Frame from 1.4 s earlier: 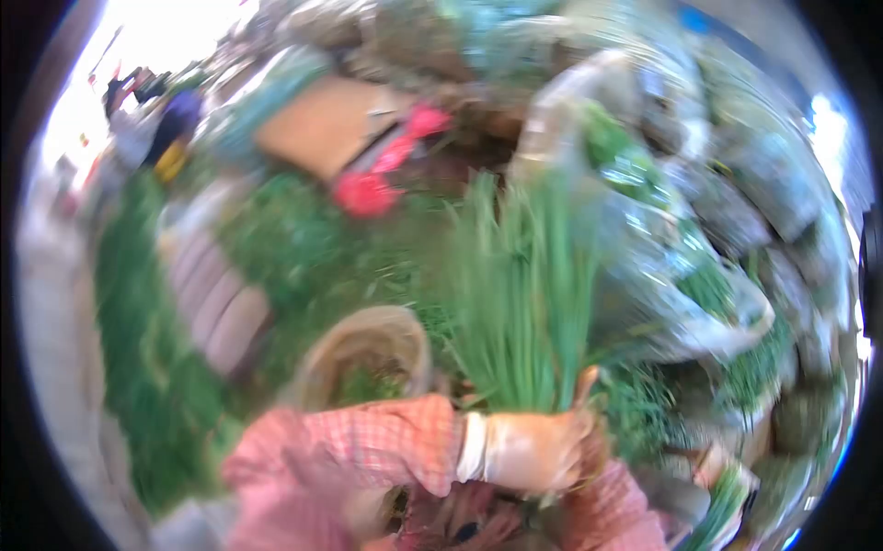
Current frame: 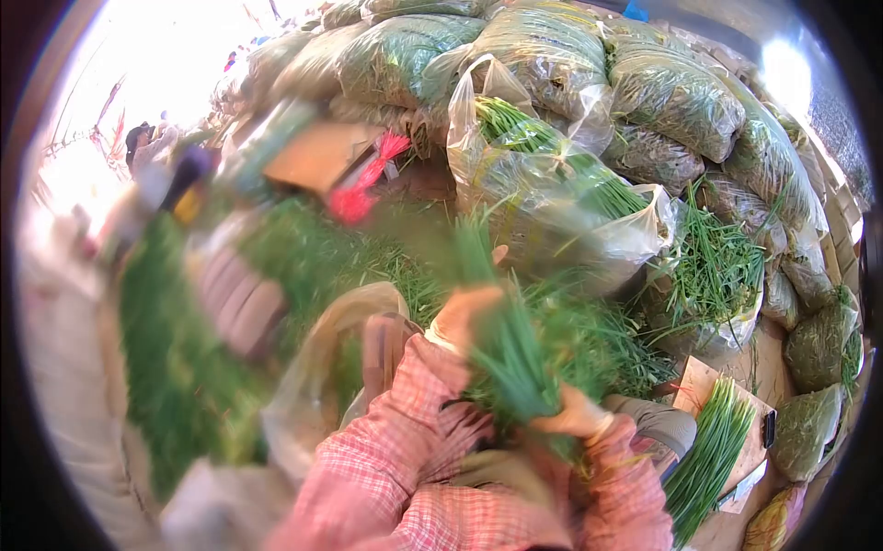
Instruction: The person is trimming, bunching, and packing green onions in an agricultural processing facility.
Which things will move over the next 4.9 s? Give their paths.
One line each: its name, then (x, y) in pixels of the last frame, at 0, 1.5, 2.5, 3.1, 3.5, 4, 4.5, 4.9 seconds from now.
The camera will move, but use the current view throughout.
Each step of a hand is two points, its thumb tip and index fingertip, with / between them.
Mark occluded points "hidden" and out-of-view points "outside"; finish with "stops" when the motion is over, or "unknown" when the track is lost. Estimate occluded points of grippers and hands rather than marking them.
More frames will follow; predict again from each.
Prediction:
bunch of green onions: (505, 337) (619, 370) (452, 363) (426, 273) (420, 379) (487, 353) (490, 359) (427, 360)
left hand: (499, 295)/(506, 261) (625, 297)/(623, 269) (378, 244)/(379, 257) (408, 183)/(393, 223) (346, 255)/(353, 286) (448, 362)/(453, 368) (428, 382)/(429, 342) (292, 330)/(302, 353)
right hand: (534, 429)/(535, 364) (649, 385)/(683, 351) (534, 457)/(528, 454) (568, 320)/(567, 253) (470, 419)/(458, 379) (514, 328)/(527, 312) (568, 299)/(555, 300) (649, 294)/(640, 293)

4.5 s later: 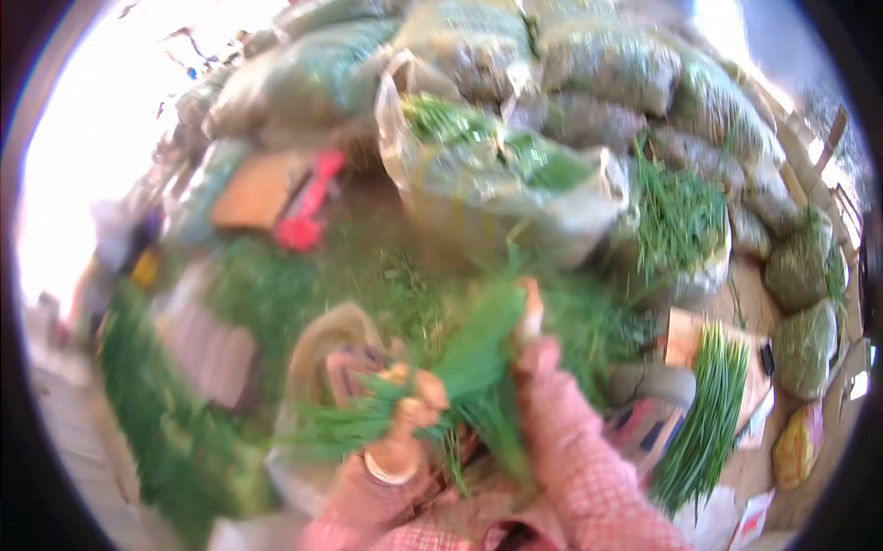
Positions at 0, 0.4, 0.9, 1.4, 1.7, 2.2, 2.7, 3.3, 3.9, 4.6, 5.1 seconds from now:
bunch of green onions: (462, 379) (405, 381) (357, 410) (383, 423) (353, 383) (367, 405) (373, 396) (357, 391) (360, 394) (364, 385) (351, 381)
left hand: (405, 417)/(396, 376) (265, 384)/(281, 405) (238, 365)/(254, 385) (267, 346)/(277, 355) (242, 364)/(256, 364) (262, 342)/(275, 346) (268, 352)/(275, 367) (257, 337)/(264, 347) (244, 354)/(253, 352) (251, 332)/(261, 333) (248, 330)/(256, 331)
right hand: (534, 286)/(521, 289) (616, 260)/(606, 262) (399, 391)/(377, 366) (494, 444)/(462, 428) (579, 361)/(559, 354) (417, 380)/(399, 385) (553, 375)/(540, 364) (408, 446)/(375, 418) (518, 391)/(501, 394) (488, 428)/(484, 429) (414, 420)/(387, 384)

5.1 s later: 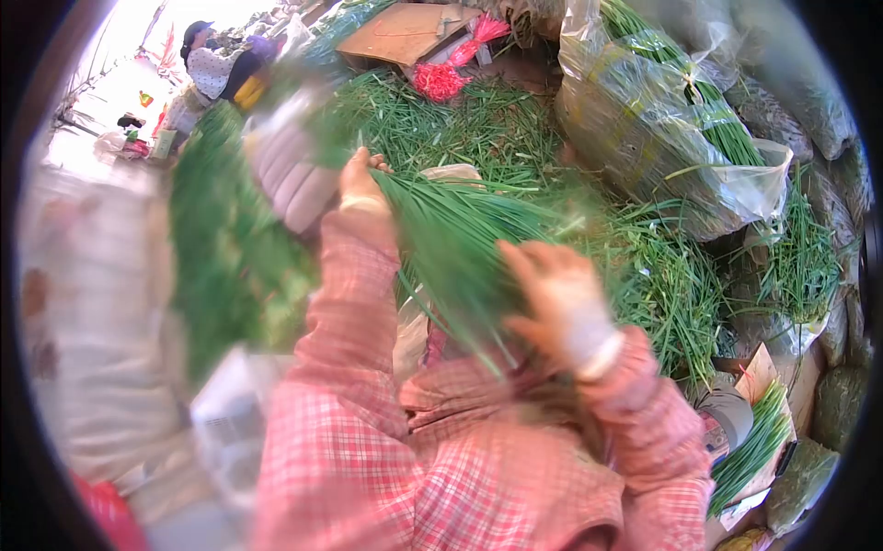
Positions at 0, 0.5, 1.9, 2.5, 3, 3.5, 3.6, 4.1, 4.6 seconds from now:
bunch of green onions: (453, 241) (466, 245) (443, 257) (432, 273) (419, 280) (461, 289) (463, 273) (631, 197) (542, 281)
left hand: (357, 146)/(366, 150) (357, 148)/(370, 158) (320, 151)/(329, 186) (320, 188)/(330, 223) (303, 204)/(322, 247) (279, 174)/(312, 237) (273, 134)/(300, 197) outside (452, 53)/(450, 98)
right hand: (525, 312)/(519, 256) (600, 361)/(597, 360) (534, 297)/(534, 288) (709, 373)/(717, 363) (461, 277)/(469, 257) (653, 282)/(641, 291) (692, 302)/(682, 310) (728, 339)/(766, 300) (641, 354)/(607, 321)

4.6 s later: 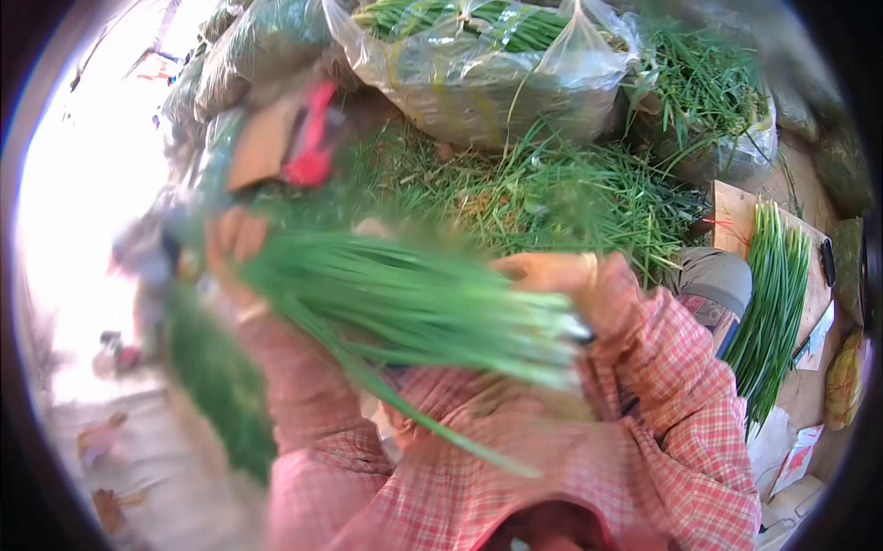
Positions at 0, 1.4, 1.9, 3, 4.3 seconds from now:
bunch of green onions: (386, 300) (381, 345) (368, 344) stops
left hand: (214, 213)/(229, 240) (275, 364)/(284, 376) (260, 373)/(276, 382) (268, 368)/(282, 377) (271, 363)/(282, 373)
right hand: (495, 309)/(460, 296) (566, 270)/(565, 280) (410, 334)/(424, 331) (499, 235)/(509, 252) (433, 342)/(421, 312)

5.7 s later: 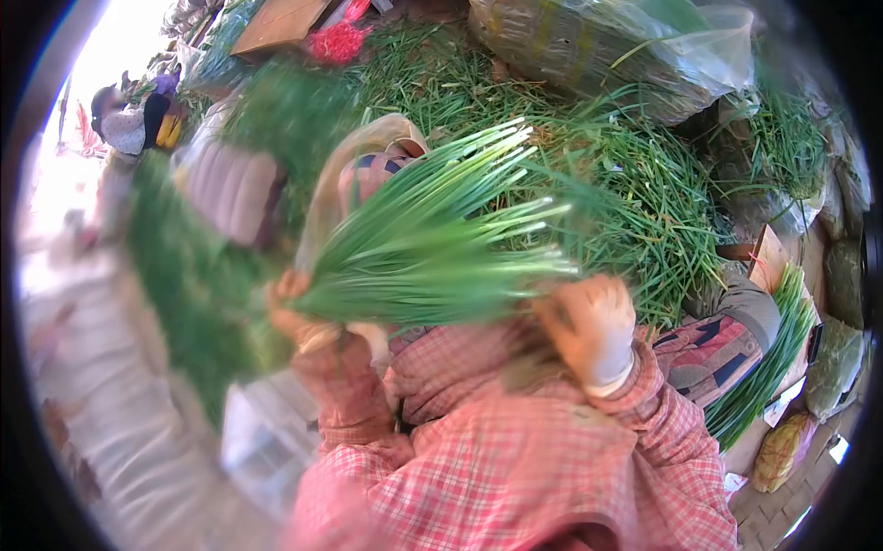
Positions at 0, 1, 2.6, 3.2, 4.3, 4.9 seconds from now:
bunch of green onions: (421, 248) (419, 244) (416, 235) (417, 241) (396, 221) (396, 216)
left hand: (268, 281)/(282, 284) (273, 279)/(283, 290) (318, 287)/(326, 278) (318, 286)/(324, 278) (240, 251)/(254, 246) (237, 242)/(250, 250)
right hand: (542, 302)/(561, 295) (635, 252)/(639, 254) (621, 272)/(637, 250) (506, 256)/(508, 247) (638, 228)/(643, 214) (427, 314)/(428, 308)

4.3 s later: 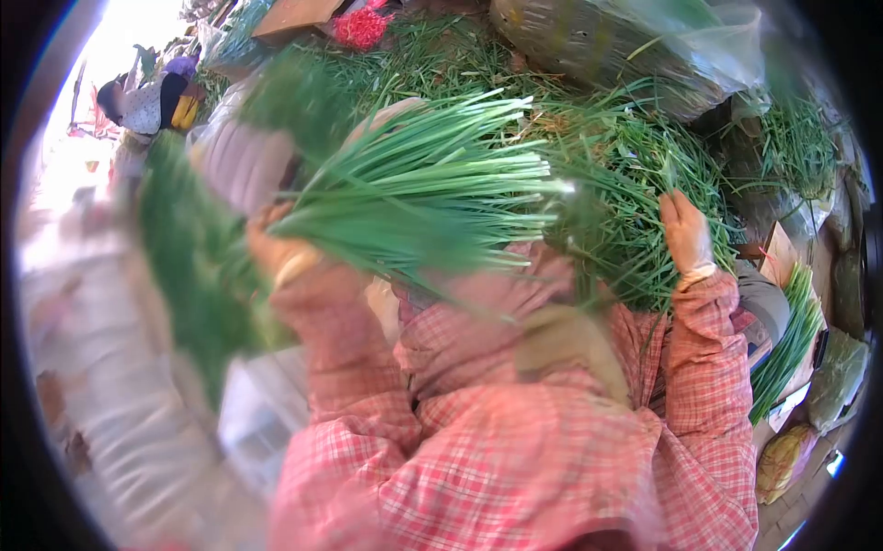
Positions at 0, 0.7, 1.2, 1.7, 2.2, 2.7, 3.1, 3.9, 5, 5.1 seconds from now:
bunch of green onions: (414, 193) (415, 186) (432, 191) (425, 151) (758, 169) (715, 243) (699, 261) (667, 281) (667, 294) (690, 299)
single green onion leaf: hidden hidden hidden hidden hidden hidden hidden hidden (580, 75) (502, 40)
left hand: (255, 213)/(269, 209) (253, 202)/(266, 210) (283, 226)/(294, 223) (72, 246)/(162, 259) (704, 451)/(705, 438) (738, 139)/(728, 78) (714, 133)/(705, 116) (650, 175)/(643, 158) outside outside
right hand: (652, 209)/(657, 197) (445, 268)/(446, 263) (622, 271)/(626, 244) (527, 176)/(395, 178) (751, 274)/(686, 221) (676, 360)/(679, 311) (663, 371)/(665, 330) (643, 391)/(655, 328) (642, 400)/(642, 341) (656, 402)/(656, 349)

